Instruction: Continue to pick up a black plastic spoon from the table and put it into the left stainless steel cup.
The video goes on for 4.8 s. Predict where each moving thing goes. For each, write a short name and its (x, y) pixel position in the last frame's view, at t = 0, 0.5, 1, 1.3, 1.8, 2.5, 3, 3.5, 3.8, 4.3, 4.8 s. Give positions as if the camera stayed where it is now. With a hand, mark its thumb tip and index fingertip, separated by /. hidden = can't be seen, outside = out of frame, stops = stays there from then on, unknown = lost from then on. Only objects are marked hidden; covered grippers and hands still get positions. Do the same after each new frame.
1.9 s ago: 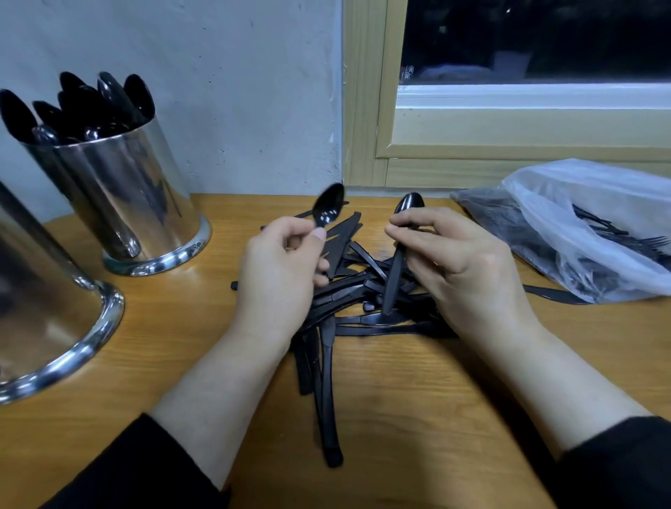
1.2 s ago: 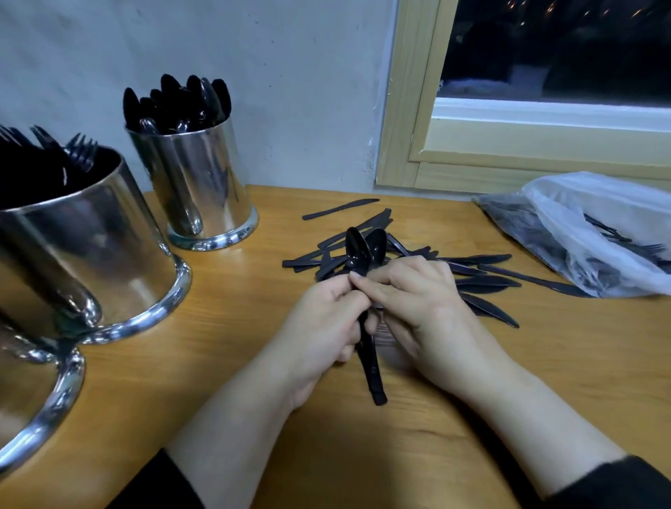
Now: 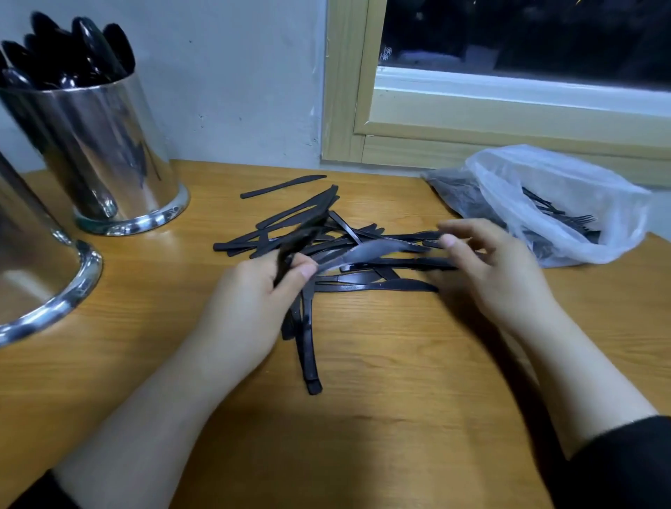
black plastic spoon: (285, 257) (278, 251) (281, 254) (287, 255) (275, 258) (220, 246) (221, 243) (222, 244) (212, 240) (228, 247) (292, 274)
black plastic spoon: hidden hidden hidden hidden hidden hidden hidden hidden hidden (234, 247) (296, 272)
black plastic knife: (330, 262) (326, 254) (337, 249) (345, 248) (326, 248) (240, 231) (244, 229) (247, 231) (239, 227) (258, 228) (325, 242)
black plastic knife: (404, 263) (414, 261) (390, 253) (392, 253) (334, 255) hidden hidden hidden hidden hidden hidden
black plastic knife: (308, 331) (308, 331) (308, 331) (308, 331) (308, 331) (312, 297) (331, 302) (337, 304) (351, 292) (340, 261) (331, 260)
left hand: (308, 259)/(318, 275) (300, 250)/(309, 267) (302, 254)/(315, 248) (309, 259)/(315, 280) (302, 271)/(311, 287) (236, 246)/(249, 261) (241, 245)/(259, 257) (243, 247)/(258, 261) (236, 245)/(254, 261) (254, 252)/(279, 264) (316, 274)/(325, 317)
right hand: (439, 242)/(431, 231) (436, 274)/(441, 269) (427, 250)/(415, 258) (424, 246)/(416, 254) (385, 244)/(386, 249) (309, 316)/(329, 294) (346, 316)/(345, 298) (335, 318)/(355, 306) (356, 295)/(365, 306) (352, 271)/(337, 287) (330, 274)/(326, 282)

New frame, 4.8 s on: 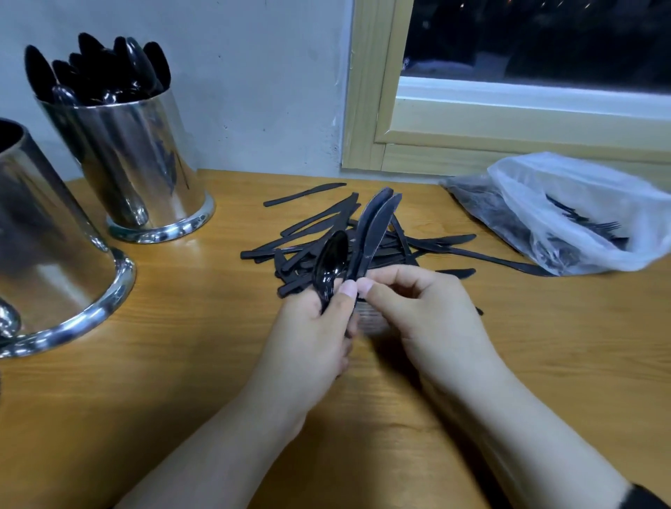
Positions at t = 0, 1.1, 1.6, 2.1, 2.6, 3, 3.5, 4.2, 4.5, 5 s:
black plastic spoon: (325, 281) (282, 259) (292, 256) (298, 269) (285, 259) (309, 282) (305, 277) (281, 259) (315, 268) (262, 257)
black plastic spoon: (329, 279) (288, 254) hidden hidden hidden hidden hidden hidden hidden hidden
black plastic knife: (358, 250) (311, 228) (331, 234) (323, 239) (313, 225) (343, 254) (335, 242) (305, 214) (351, 243) (277, 223)
black plastic knife: (365, 268) (315, 228) (322, 236) (329, 243) (321, 228) hidden hidden hidden hidden hidden
black plastic knife: hidden (412, 245) (379, 262) (333, 249) (326, 238) (351, 264) (345, 250) (322, 219) (366, 248) (290, 228)
black plastic knife: hidden (409, 304) (409, 304) (414, 304) (394, 288) (378, 260) (351, 253) (326, 222) hidden hidden
black plastic knife: (501, 261) (501, 261) (501, 261) (501, 261) (491, 265) (483, 267) (473, 270) (409, 271) (382, 299) (301, 227)
left hand: (348, 282)/(358, 324) (308, 256)/(321, 277) (311, 258)/(313, 258) (318, 270)/(317, 282) (308, 261)/(317, 277) (332, 285)/(334, 291) (330, 276)/(330, 289) (302, 252)/(309, 263) (331, 274)/(328, 271) (285, 254)/(283, 283)
right hand: (364, 282)/(359, 289) (440, 241)/(442, 243) (421, 259)/(412, 261) (446, 316)/(468, 304) (445, 296)/(456, 294) (439, 259)/(438, 248) (479, 275)/(469, 263) (429, 282)/(432, 282) (393, 287)/(389, 295) (427, 255)/(427, 243)

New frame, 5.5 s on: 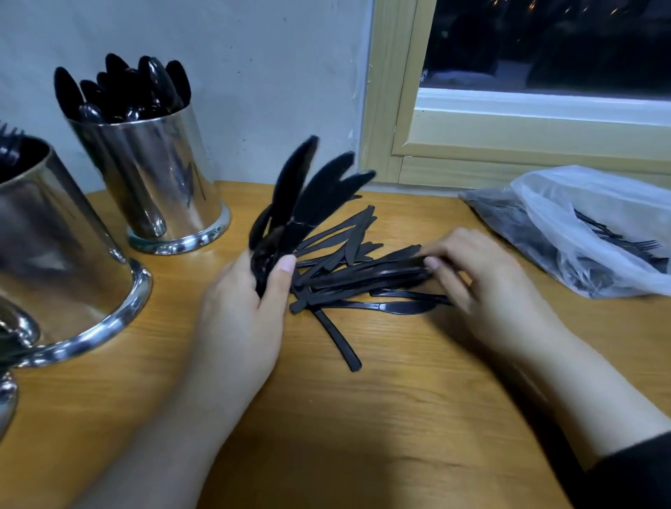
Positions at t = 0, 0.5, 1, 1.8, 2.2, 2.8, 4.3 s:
black plastic spoon: (262, 264) (227, 250) (224, 249) (337, 259) (320, 279) (193, 411) (117, 450)
black plastic knife: (278, 220) (236, 222) (230, 212) hidden hidden hidden hidden
black plastic knife: (296, 226) (251, 227) (246, 216) hidden hidden hidden hidden
black plastic knife: (312, 222) (258, 226) (256, 220) hidden hidden hidden hidden
pile of black plastic knives: (365, 271) (344, 265) (339, 284) (401, 314) (387, 328) (385, 354) (385, 354)
black plastic knife: (330, 329) (330, 329) (330, 329) (330, 329) (330, 329) (389, 424) hidden
black plastic knife: hidden hidden hidden hidden hidden (318, 373) (298, 350)
bunch of black plastic knives: hidden hidden hidden (364, 252) (347, 262) (228, 349) (144, 382)
left hand: (283, 255)/(294, 270) (247, 248)/(254, 273) (242, 243)/(256, 264) (346, 271)/(341, 291) (345, 284)/(348, 314) (242, 406)/(257, 428) (191, 423)/(206, 475)
right hand: (432, 255)/(421, 258) (357, 235)/(357, 215) (316, 248)/(312, 239) (427, 293)/(454, 267) (423, 278)/(416, 252) outside (290, 378)/(318, 377)

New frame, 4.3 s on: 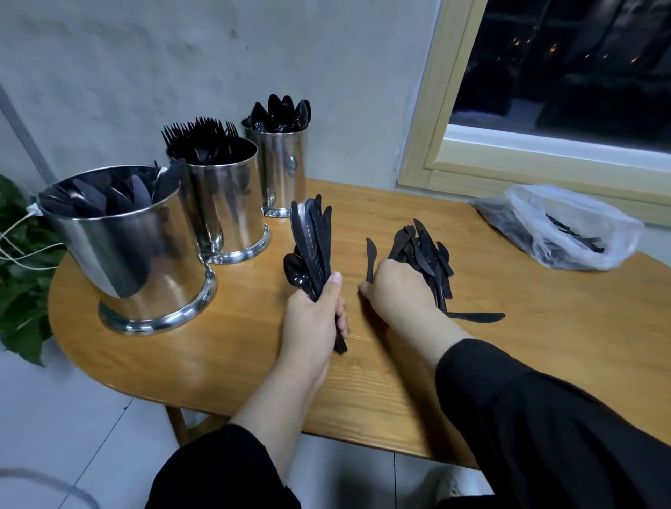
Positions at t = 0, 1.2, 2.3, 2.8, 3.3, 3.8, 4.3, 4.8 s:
black plastic spoon: (302, 281) (330, 245) (321, 247) (325, 249) (340, 258) (354, 260) (356, 247) (316, 233)
black plastic spoon: (308, 273) (333, 238) (324, 240) hidden hidden hidden hidden (318, 229)
pile of black plastic knives: (425, 260) (412, 273) (419, 269) (431, 271) stops
black plastic knife: (370, 268) (352, 233) (346, 233) hidden hidden hidden hidden hidden
bunch of black plastic knives: (317, 252) (344, 226) (337, 228) (339, 231) (365, 239) (380, 243) (389, 243) (389, 212)
left hand: (336, 274)/(341, 298) (355, 246)/(358, 271) (351, 248)/(358, 269) (360, 248)/(364, 266) (370, 261)/(371, 273) (383, 272)/(384, 280) (375, 245)/(377, 281) (327, 224)/(346, 249)
right hand: (365, 282)/(380, 284) (382, 251)/(407, 264) (402, 251)/(408, 268) (360, 266)/(367, 282) (369, 260)/(381, 233) (380, 217)/(383, 230) (383, 206)/(382, 226) (382, 154)/(369, 188)

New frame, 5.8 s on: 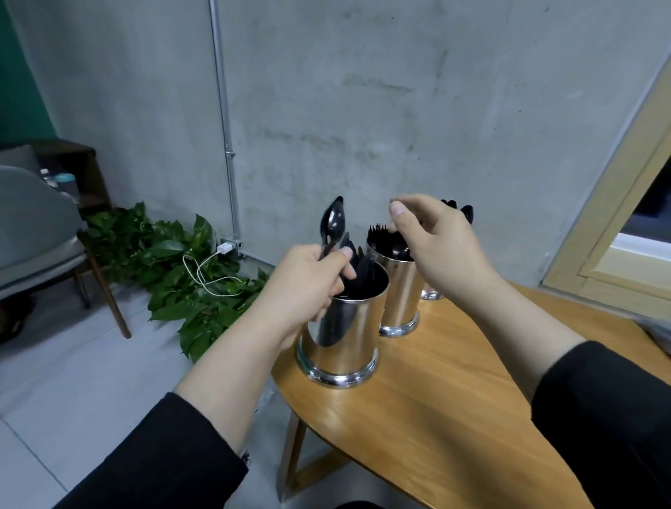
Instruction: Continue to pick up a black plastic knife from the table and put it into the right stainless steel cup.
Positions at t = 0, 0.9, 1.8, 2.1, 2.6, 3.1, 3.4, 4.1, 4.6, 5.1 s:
black plastic spoon: (329, 239) (460, 213) (457, 210) hidden hidden hidden hidden hidden hidden hidden
black plastic spoon: (332, 237) (505, 211) hidden hidden hidden hidden hidden hidden hidden hidden
pile of black plastic knives: (594, 395) (594, 395) (594, 395) (588, 393) (582, 384) stops
black plastic knife: (661, 478) (661, 478) (661, 478) (661, 478) (661, 478) (663, 478) outside outside (552, 381) (553, 347)
left hand: (347, 249)/(351, 275) (463, 217)/(468, 193) (451, 212)/(457, 201) (538, 310)/(535, 299) (665, 478)/(602, 410) (615, 464)/(600, 451) (637, 486)/(620, 476) (668, 486)/(653, 496) (536, 388)/(545, 404) (539, 349)/(547, 363)
right hand: (393, 202)/(388, 197) (526, 190)/(529, 182) (499, 202)/(489, 203) (612, 363)/(607, 360) (661, 459)/(670, 445) outside outside outside (595, 387)/(606, 391) (608, 393)/(603, 393)

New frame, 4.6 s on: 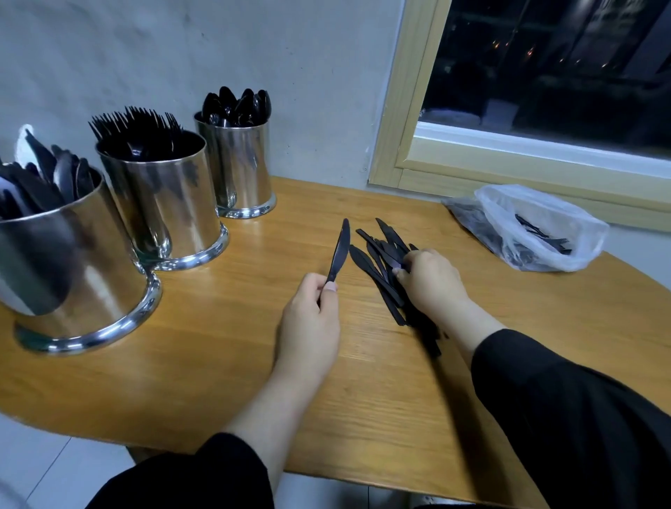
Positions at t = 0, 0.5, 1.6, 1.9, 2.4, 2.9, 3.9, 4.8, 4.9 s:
pile of black plastic knives: (393, 275) (393, 275) (393, 275) (393, 275) (388, 257) (387, 236) stops
black plastic knife: (333, 271) (336, 235) (309, 239) (307, 237) (317, 241) (320, 243) hidden hidden hidden
black plastic knife: (384, 254) (382, 263) (319, 241) (313, 237) hidden hidden hidden hidden hidden
black plastic knife: (377, 278) (377, 278) (372, 278) (364, 256) (323, 239) (327, 239) hidden hidden hidden
few black plastic knives: hidden hidden hidden hidden (379, 271) (377, 267) (313, 252) (302, 239) (304, 238)
left hand: (326, 283)/(336, 296) (329, 242)/(340, 254) (328, 241)/(318, 266) (321, 241)/(332, 259) (328, 239)/(335, 257) (330, 245)/(339, 260) (319, 237)/(327, 253) (321, 238)/(329, 252) (329, 238)/(331, 260)
right hand: (394, 267)/(405, 269) (405, 270)/(404, 271) (372, 287)/(381, 283) (371, 267)/(371, 271) (374, 282)/(396, 277) (373, 276)/(384, 280) (328, 271)/(320, 247) (366, 265)/(376, 267) (357, 256)/(359, 263)

